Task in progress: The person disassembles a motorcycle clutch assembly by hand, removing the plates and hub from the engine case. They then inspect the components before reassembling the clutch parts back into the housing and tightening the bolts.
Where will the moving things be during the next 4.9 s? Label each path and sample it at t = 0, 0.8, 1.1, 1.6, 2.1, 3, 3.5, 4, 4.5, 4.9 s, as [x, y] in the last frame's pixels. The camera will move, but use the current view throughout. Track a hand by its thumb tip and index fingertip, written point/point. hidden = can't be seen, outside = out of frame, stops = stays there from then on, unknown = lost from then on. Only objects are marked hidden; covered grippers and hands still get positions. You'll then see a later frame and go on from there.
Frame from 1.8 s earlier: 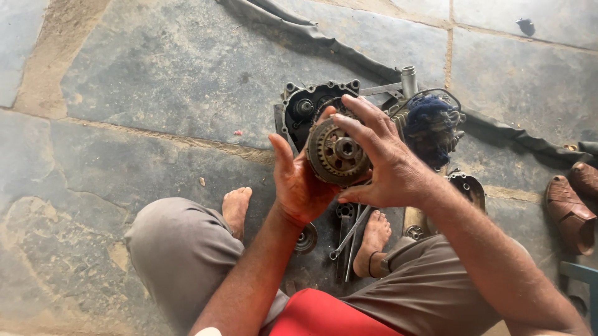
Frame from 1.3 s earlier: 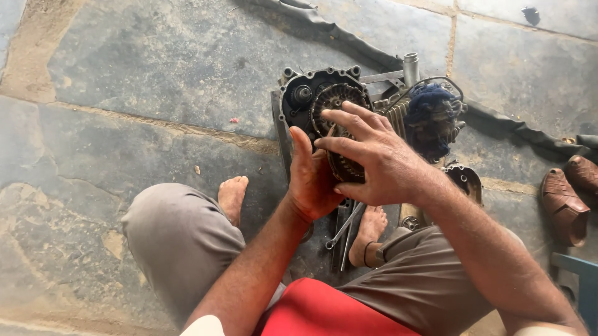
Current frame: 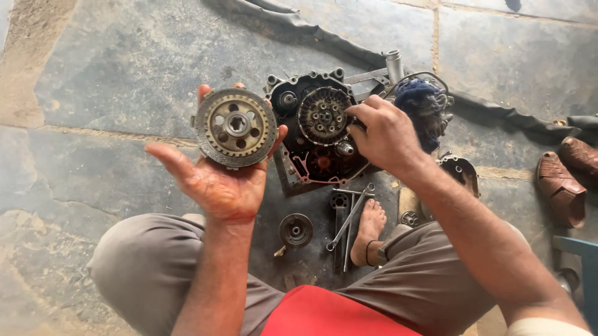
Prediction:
toothed clutch hub with plate stack: [235, 128] [247, 131] [251, 131] [256, 130] [260, 128] stops
left hand: [140, 150]/[203, 87] [161, 148]/[218, 91] [166, 148]/[223, 91] [173, 145]/[229, 91] [177, 141]/[233, 90] stops
right hand: [350, 129]/[350, 112] [353, 132]/[343, 130] [349, 137]/[344, 130] [355, 142]/[346, 133] [355, 133]/[343, 127] [345, 134]/[351, 136] [346, 135]/[350, 132] [348, 135]/[347, 130] [358, 141]/[344, 130] [357, 135]/[339, 125]

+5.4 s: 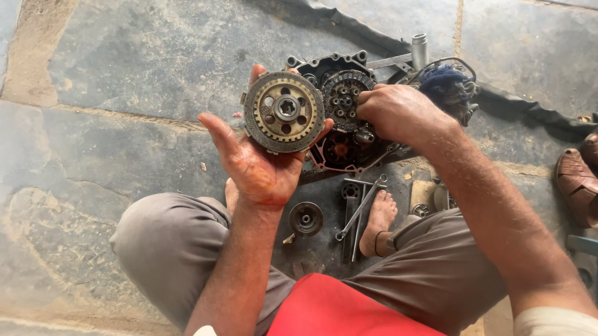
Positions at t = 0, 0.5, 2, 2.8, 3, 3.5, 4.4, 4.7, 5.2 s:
toothed clutch hub with plate stack: [284, 112] [290, 114] [335, 131] [340, 135] [322, 122] [271, 108] [277, 113] [304, 120] [326, 123]
black clutch friction ring: [349, 99] [384, 60] [334, 131] [339, 135] [321, 123] [270, 109] [276, 114] [302, 120] hidden
smooth steel clutch ring: hidden [347, 101] [347, 101] [347, 101] [347, 101] [347, 101] [442, 57] [367, 97] [327, 121]
left hand: [198, 123]/[258, 69] [207, 121]/[265, 72] [258, 121]/[320, 85] [263, 121]/[327, 88] [241, 118]/[305, 77] [188, 122]/[241, 67] [198, 122]/[250, 72] [231, 118]/[283, 76] [250, 116]/[306, 80]
right hand: [374, 130]/[357, 121] [397, 100]/[396, 87] [338, 179]/[348, 96] [349, 180]/[351, 91] [390, 108]/[411, 39] [365, 122]/[352, 113] [428, 50]/[426, 55] [401, 92]/[399, 75] [357, 116]/[356, 99]

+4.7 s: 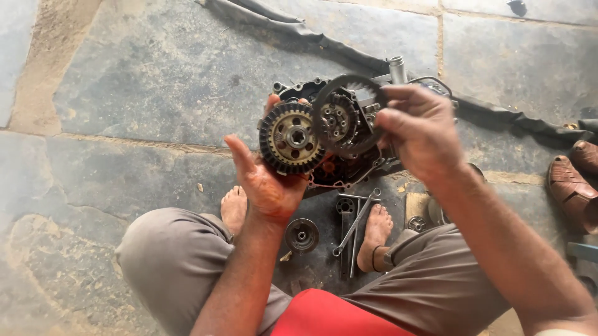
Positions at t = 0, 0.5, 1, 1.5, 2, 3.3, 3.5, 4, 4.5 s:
toothed clutch hub with plate stack: [293, 138] [314, 141] [317, 144] [324, 147] [315, 142] [270, 130] [272, 130] [271, 131] [284, 135]
smooth steel clutch ring: [349, 116] [315, 139] [316, 143] [323, 146] [314, 142] [270, 130] [272, 130] [271, 131] [284, 135]
black clutch friction ring: [335, 119] [335, 119] [335, 119] hidden hidden [327, 120] [329, 121] [381, 99] [372, 94]
left hand: [223, 139]/[272, 98] [241, 137]/[294, 101] [246, 135]/[300, 103] [249, 137]/[308, 106] [235, 139]/[295, 100] [187, 142]/[241, 91] [192, 141]/[245, 92] [193, 142]/[244, 93] [210, 141]/[260, 97]
right hand: [384, 109]/[381, 94] [344, 133]/[343, 116] [344, 135]/[343, 121] [329, 192]/[327, 106] [335, 183]/[368, 72] [358, 141]/[349, 138] [358, 143]/[348, 136] [369, 126]/[369, 121] [385, 123]/[372, 111]

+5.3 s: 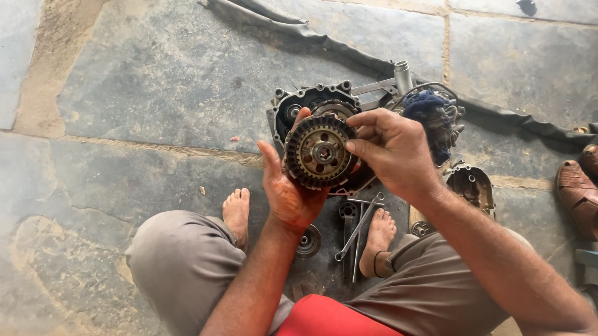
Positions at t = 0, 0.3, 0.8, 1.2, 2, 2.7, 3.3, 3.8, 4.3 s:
toothed clutch hub with plate stack: [321, 152] [321, 153] [331, 158] [342, 168] [343, 172] [344, 173] [296, 149] [278, 144] [278, 148]
black clutch friction ring: [320, 151] [320, 153] [330, 158] [340, 169] [342, 172] [342, 173] [296, 149] [278, 144] [278, 148]
brass-coloured six-hole clutch plate: [335, 110] [335, 110] [335, 110] [335, 110] [335, 110] [335, 110] [335, 110] [335, 110] [335, 124]
left hand: [255, 141]/[304, 111] [253, 141]/[304, 110] [258, 149]/[318, 115] [274, 150]/[345, 129] [284, 146]/[354, 130] [286, 150]/[353, 134] [255, 151]/[282, 108] [225, 148]/[257, 106] [217, 151]/[256, 109]
right hand: [348, 144]/[349, 124] [348, 144]/[348, 124] [337, 209]/[325, 126] [341, 210]/[314, 148] [340, 199]/[318, 159] [342, 208]/[317, 156] [390, 110]/[392, 95] [349, 133]/[342, 112] [328, 152]/[323, 118]

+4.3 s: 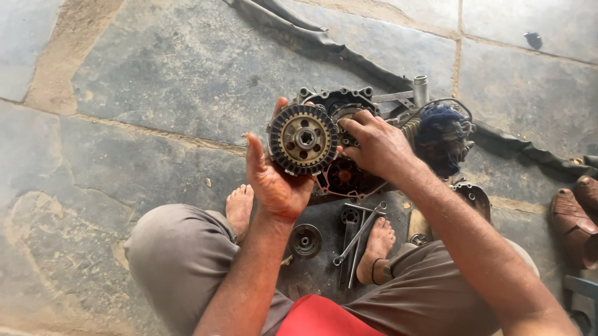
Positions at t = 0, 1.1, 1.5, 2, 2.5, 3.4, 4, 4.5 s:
toothed clutch hub with plate stack: [303, 139] [328, 141] [336, 143] [339, 144] [342, 148] [346, 156] [346, 154] [341, 150]
black clutch friction ring: [303, 139] [326, 141] [335, 143] hidden hidden hidden hidden hidden
brass-coloured six-hole clutch plate: [350, 126] [385, 127] [397, 127] [348, 145] [349, 142] [352, 152] [351, 149] [347, 143]
left hand: [246, 135]/[284, 100] [275, 127]/[313, 101] [295, 130]/[319, 103] [301, 132]/[326, 106] [301, 133]/[330, 109] [299, 133]/[341, 116] [286, 131]/[338, 110] [284, 131]/[333, 107]
right hand: [342, 152]/[341, 119] [413, 114]/[387, 100] [419, 101]/[412, 99] [357, 125]/[352, 121] [370, 113]/[372, 91] [364, 197]/[335, 118] [344, 173]/[352, 96] [345, 177]/[339, 118]

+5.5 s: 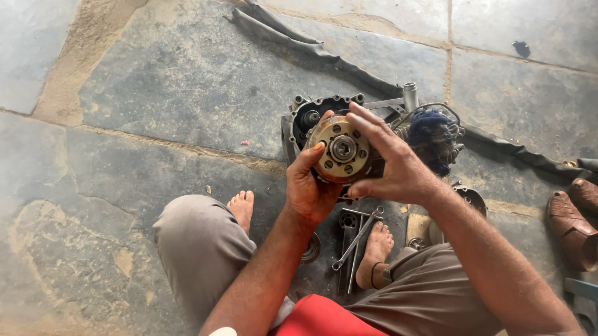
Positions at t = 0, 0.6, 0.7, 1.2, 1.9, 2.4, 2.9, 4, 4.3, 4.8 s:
toothed clutch hub with plate stack: [338, 152] [349, 149] [353, 147] [371, 134] [375, 132] [355, 153] [344, 140] [343, 141] [341, 133] [351, 116]
brass-coloured six-hole clutch plate: [341, 148] [352, 142] [357, 140] [377, 127] [377, 127] hidden hidden hidden hidden hidden
left hand: [320, 146]/[330, 116] [313, 129]/[338, 113] [310, 129]/[328, 109] [356, 159]/[347, 136] [350, 153]/[330, 127] [337, 146]/[348, 143] [334, 144]/[335, 132] [334, 142]/[334, 128] [327, 126]/[330, 117] [303, 123]/[296, 114]
right hand: [348, 200]/[346, 120] [374, 138]/[355, 133] [379, 137]/[360, 132] [403, 129]/[379, 118] [403, 131]/[388, 118] [363, 166]/[368, 162] [373, 165]/[381, 114] [357, 134]/[361, 132] [356, 129]/[359, 123] [364, 115]/[369, 110]

